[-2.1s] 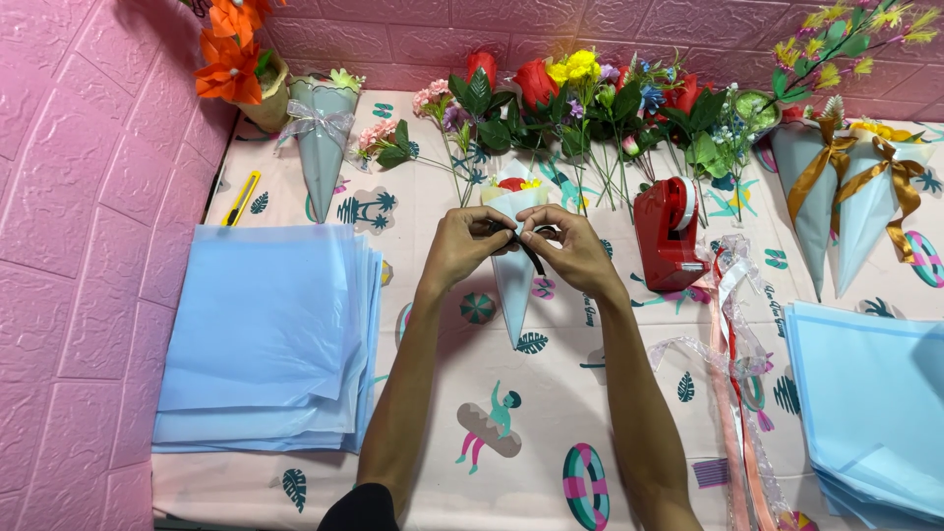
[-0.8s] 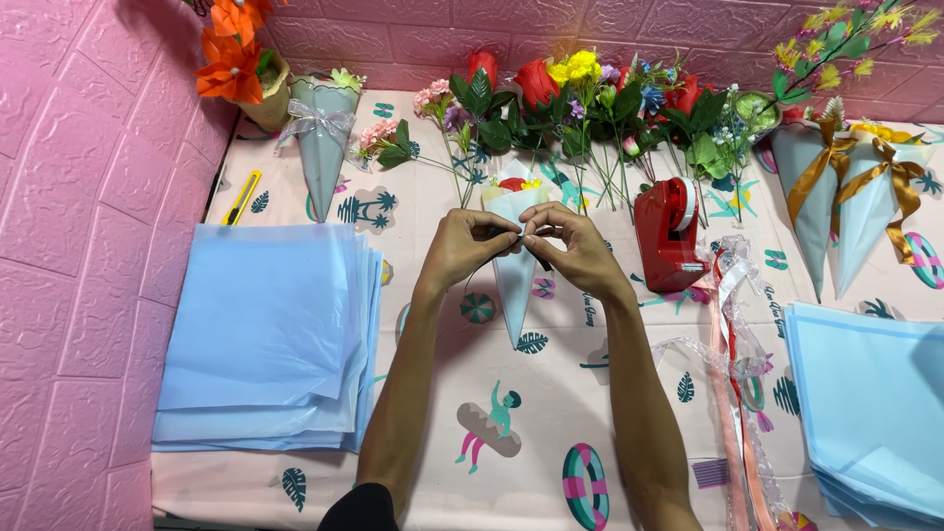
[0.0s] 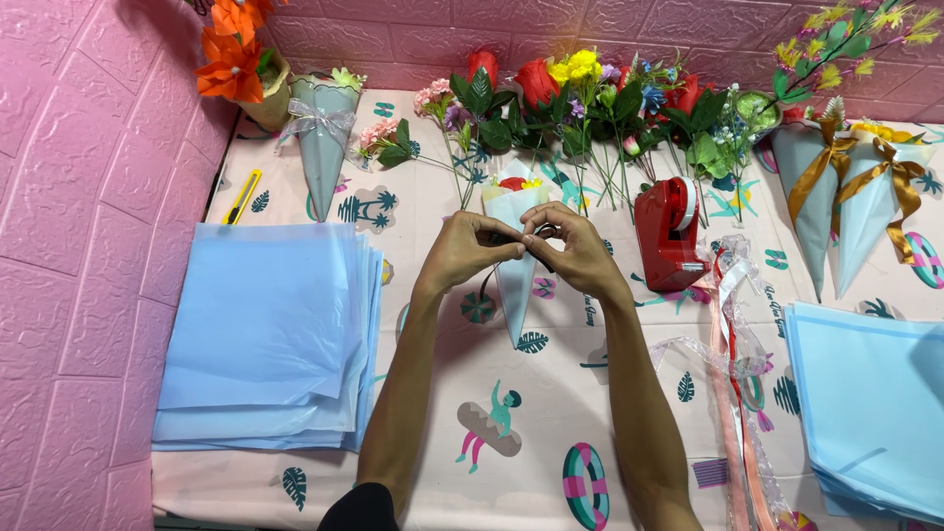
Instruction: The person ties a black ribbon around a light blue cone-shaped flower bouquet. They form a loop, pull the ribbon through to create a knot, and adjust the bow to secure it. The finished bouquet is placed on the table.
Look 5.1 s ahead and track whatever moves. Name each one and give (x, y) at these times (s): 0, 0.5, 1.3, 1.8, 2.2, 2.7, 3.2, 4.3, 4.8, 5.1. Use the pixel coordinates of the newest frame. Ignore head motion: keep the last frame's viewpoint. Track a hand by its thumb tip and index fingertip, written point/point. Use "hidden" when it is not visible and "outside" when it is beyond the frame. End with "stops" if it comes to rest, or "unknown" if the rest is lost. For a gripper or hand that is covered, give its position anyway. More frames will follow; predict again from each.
left hand: (523, 250)/(523, 235) (527, 250)/(525, 236) (509, 251)/(509, 236) (510, 251)/(505, 238) (509, 250)/(502, 241) (505, 248)/(500, 240) (508, 238)/(493, 226) (511, 251)/(488, 212) stops

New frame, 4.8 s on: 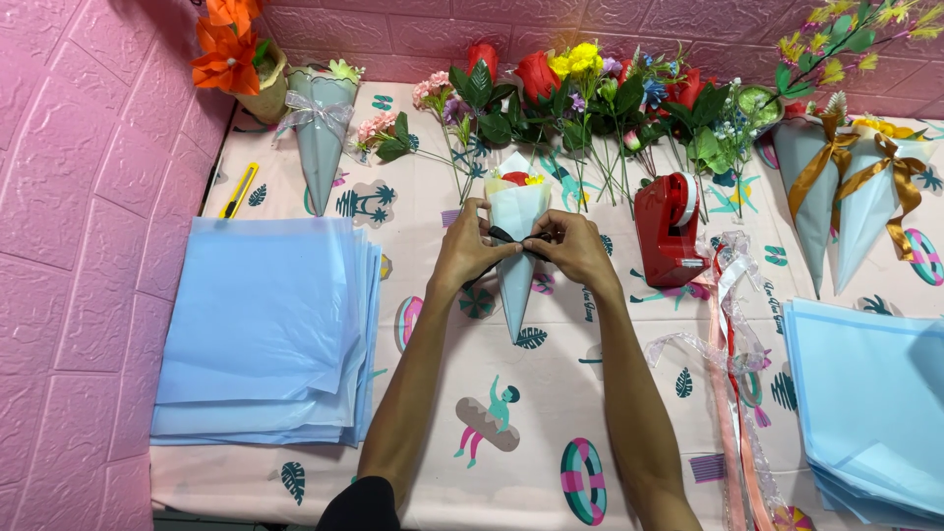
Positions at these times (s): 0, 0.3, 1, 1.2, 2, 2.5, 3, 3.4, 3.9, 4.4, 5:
light blue cone bouquet with red and yellow flowers: (516, 246) (517, 245) (516, 246) (515, 246) (516, 245) (516, 245) (515, 246) (514, 246) (515, 251) (517, 253) (545, 207)
black ribbon: (519, 243) (520, 244) (519, 245) (517, 245) (517, 244) (518, 244) (518, 244) (518, 244) (520, 251) (522, 255) (546, 225)
left hand: (518, 250)/(488, 207) (517, 254)/(488, 208) (514, 255)/(489, 207) (514, 254)/(489, 206) (512, 256)/(485, 206) (512, 258)/(483, 205) (515, 247)/(482, 207) (515, 254)/(483, 207) (517, 258)/(483, 207) (519, 265)/(488, 207) (525, 314)/(529, 296)
right hand: (528, 248)/(530, 238) (530, 250)/(532, 236) (527, 243)/(525, 226) (524, 249)/(519, 245) (529, 243)/(520, 237) (523, 238)/(524, 211) (523, 238)/(526, 210) (520, 233)/(528, 207) (519, 205)/(527, 187) (511, 206)/(525, 199) (556, 170)/(566, 167)

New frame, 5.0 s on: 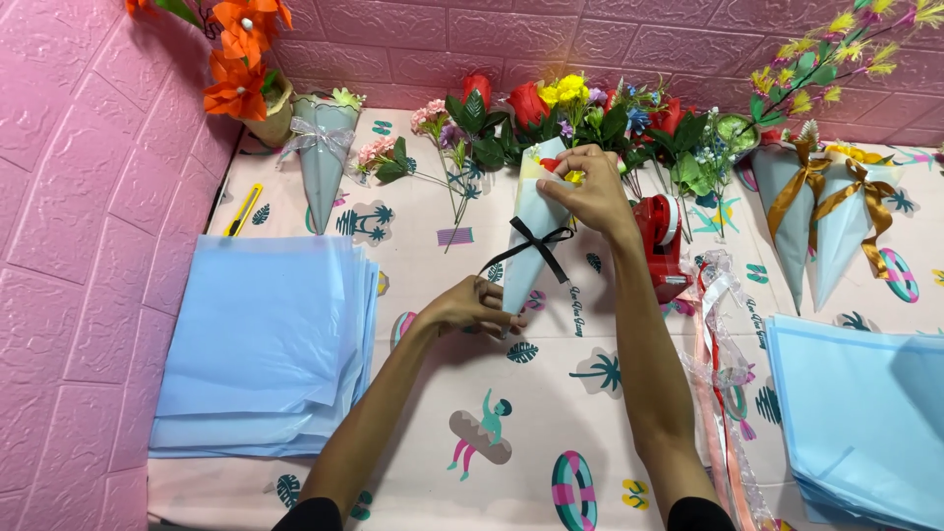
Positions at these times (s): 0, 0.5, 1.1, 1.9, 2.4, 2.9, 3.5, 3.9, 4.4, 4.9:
light blue cone bouquet with red and yellow flowers: (534, 226) (523, 250) (529, 190) (532, 210) (533, 217) (537, 225) (536, 222) (532, 216) (420, 125) (392, 167)
black ribbon: (535, 242) (525, 247) (523, 223) (526, 243) (528, 248) (536, 253) (533, 250) (527, 244) (427, 158) (392, 175)
left hand: (516, 326)/(520, 310) (526, 330)/(526, 323) (519, 299)/(517, 286) (519, 311)/(509, 304) (522, 321)/(510, 302) (523, 329)/(512, 312) (524, 327)/(515, 295) (521, 323)/(514, 289) (457, 241)/(436, 202) (424, 250)/(404, 218)
right hand: (544, 191)/(553, 188) (568, 197)/(584, 190) (601, 184)/(562, 176) (543, 218)/(557, 175) (542, 229)/(559, 179) (555, 227)/(593, 158) (560, 207)/(584, 160) (561, 202)/(585, 156) (507, 227)/(508, 206) (456, 216)/(455, 208)

